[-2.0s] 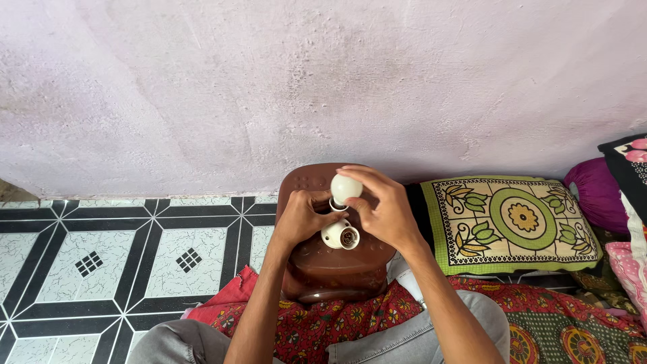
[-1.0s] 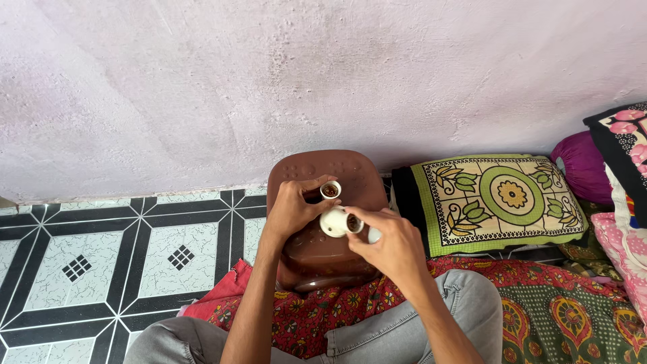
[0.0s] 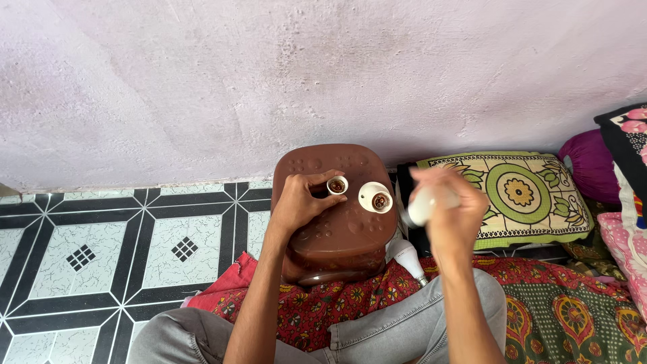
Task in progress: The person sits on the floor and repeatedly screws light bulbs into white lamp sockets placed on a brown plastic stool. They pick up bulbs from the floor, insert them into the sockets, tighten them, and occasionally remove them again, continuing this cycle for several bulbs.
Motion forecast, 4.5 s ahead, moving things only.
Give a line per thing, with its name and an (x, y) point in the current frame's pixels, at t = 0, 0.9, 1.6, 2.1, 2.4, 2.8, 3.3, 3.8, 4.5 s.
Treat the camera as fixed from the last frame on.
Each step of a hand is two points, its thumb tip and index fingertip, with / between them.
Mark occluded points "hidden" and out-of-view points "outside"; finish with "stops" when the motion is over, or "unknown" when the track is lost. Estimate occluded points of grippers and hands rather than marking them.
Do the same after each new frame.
small cream light bulb: (425, 203) (344, 173) (343, 172) (342, 173) (341, 176) (340, 177) (200, 254) (222, 252) (225, 252)
small straight lamp socket: (337, 186) (336, 190) (336, 188) (336, 189) (336, 190) (331, 184) (347, 174) (361, 163) (349, 176)
left hand: (343, 200)/(338, 173) (342, 202)/(338, 174) (343, 199)/(339, 178) (343, 200)/(338, 181) (344, 198)/(341, 179) (337, 195)/(335, 172) (350, 186)/(344, 158) (367, 174)/(358, 150) (352, 187)/(347, 160)
right hand: (427, 175)/(420, 172) (346, 187)/(335, 142) (343, 187)/(344, 153) (337, 191)/(342, 152) (343, 187)/(332, 153) (337, 194)/(346, 157) (211, 252)/(193, 243) (226, 253)/(218, 242) (191, 273)/(178, 262)

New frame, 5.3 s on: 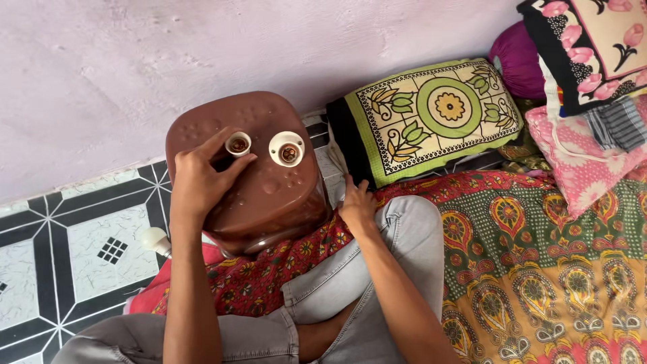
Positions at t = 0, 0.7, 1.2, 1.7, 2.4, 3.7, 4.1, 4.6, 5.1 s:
large white light bulb: (344, 207) (236, 126) (203, 233) (262, 270) (286, 264) (198, 130) stops
left hand: (252, 156)/(232, 125) (243, 165)/(225, 139) (230, 173)/(226, 140) (245, 164)/(227, 139) (246, 162)/(233, 139) (240, 166)/(228, 147) (241, 168)/(229, 150) (240, 166)/(227, 146) (241, 170)/(228, 144)
right hand: (342, 206)/(350, 173) (257, 131)/(284, 85) (190, 205)/(187, 178) (230, 270)/(230, 261) (294, 279)/(273, 252) (198, 156)/(182, 101) (205, 147)/(181, 100) (203, 153)/(184, 105) (194, 151)/(197, 99)

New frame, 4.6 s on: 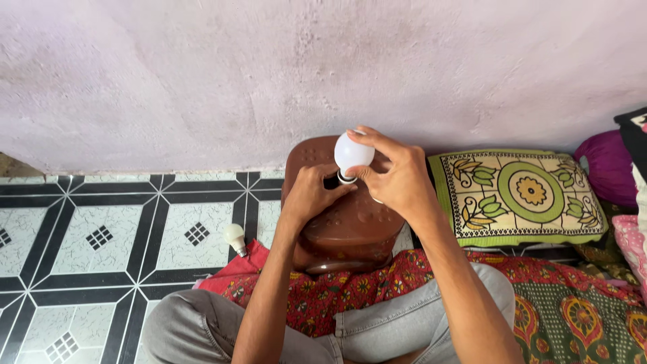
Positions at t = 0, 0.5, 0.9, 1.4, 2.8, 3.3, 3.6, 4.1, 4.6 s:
small cream light bulb: (235, 237) (235, 237) (235, 237) (235, 237) (235, 237) (235, 237) (235, 237) (228, 228) (290, 213)
large white light bulb: (353, 155) (358, 152) (360, 147) (364, 158) (404, 237) (409, 241) stops
angled lamp socket with round base: (377, 197) (377, 197) (377, 197) (377, 197) (390, 188) (372, 190) stops
left hand: (354, 189)/(347, 169) (353, 192)/(347, 168) (351, 188)/(345, 159) (353, 189)/(344, 161) (390, 207)/(407, 183) (380, 224)/(377, 179) (243, 176)/(238, 165) (208, 216)/(195, 199) (239, 188)/(247, 167)
right hand: (346, 170)/(350, 130) (342, 167)/(362, 129) (347, 163)/(362, 123) (355, 174)/(367, 136) (399, 243)/(431, 244) (410, 225)/(426, 218) (300, 270)/(299, 262) (222, 244)/(219, 221) (281, 230)/(293, 201)

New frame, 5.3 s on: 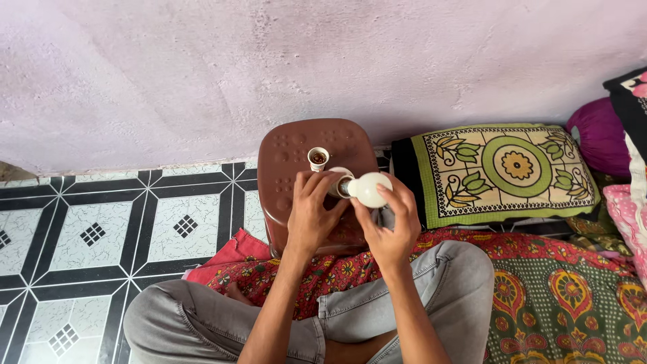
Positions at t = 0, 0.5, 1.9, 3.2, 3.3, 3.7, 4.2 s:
small cream light bulb: (370, 189) (355, 184) (332, 195) (316, 188) (318, 191) (240, 188) (197, 222)
left hand: (346, 201)/(340, 174) (344, 197)/(334, 173) (317, 214)/(320, 169) (328, 202)/(322, 156) (330, 200)/(325, 155) (245, 190)/(230, 163) (218, 211)/(188, 214)
right hand: (355, 200)/(380, 186) (348, 200)/(362, 176) (339, 200)/(343, 176) (327, 195)/(339, 182) (328, 195)/(340, 184) (331, 195)/(348, 176) (292, 249)/(304, 238)

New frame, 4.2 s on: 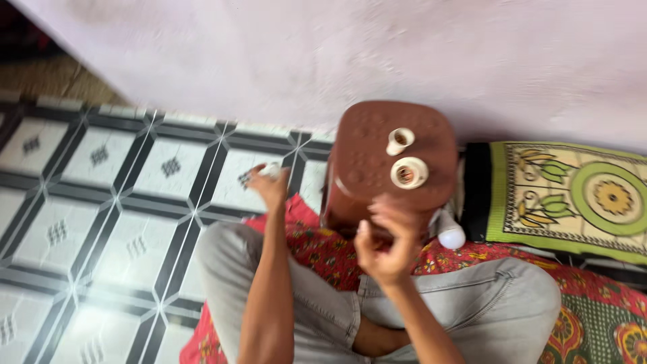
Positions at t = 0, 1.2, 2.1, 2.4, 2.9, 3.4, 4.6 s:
small cream light bulb: (269, 172) hidden (301, 201) stops
large white light bulb: (449, 232) (460, 222) (509, 198) (463, 186) (435, 181) (432, 184) (450, 169)
left hand: (288, 168)/(261, 164) (363, 203)/(362, 196) (407, 189)/(410, 156) (412, 187)/(409, 159) (412, 185)/(411, 158) stops
right hand: (363, 219)/(381, 212) (453, 235)/(480, 214) (491, 213)/(548, 194) (448, 200)/(506, 173) (424, 202)/(452, 165) (413, 214)/(436, 179) (448, 189)/(474, 158)

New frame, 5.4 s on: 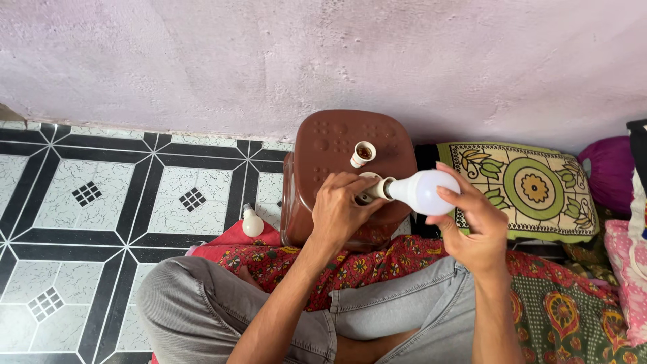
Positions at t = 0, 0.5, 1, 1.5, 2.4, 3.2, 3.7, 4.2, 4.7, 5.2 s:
small cream light bulb: (252, 222) (252, 222) (252, 222) (252, 222) (252, 222) (252, 222) (252, 222) (257, 217) (229, 171) (309, 213)
large white light bulb: (427, 192) (421, 191) (422, 204) (420, 204) (417, 200) (461, 223) (390, 235) (267, 249) (251, 235) hidden
angled lamp socket with round base: (376, 187) (359, 182) (353, 183) (351, 186) (353, 195) (355, 191) (364, 179) stops
left hand: (381, 201)/(375, 178) (371, 199)/(367, 176) (373, 203)/(366, 181) (365, 204)/(362, 181) (365, 205)/(363, 182) (377, 210)/(369, 181) (331, 222)/(329, 198) (264, 211)/(239, 211) (241, 175)/(227, 178) (306, 238)/(306, 197)
right hand: (430, 213)/(443, 189) (417, 219)/(436, 186) (422, 228)/(446, 181) (418, 229)/(440, 185) (411, 223)/(440, 179) (467, 249)/(496, 208) (403, 266)/(420, 238) (267, 258)/(281, 254) (245, 242)/(260, 223) (326, 250)/(311, 233)

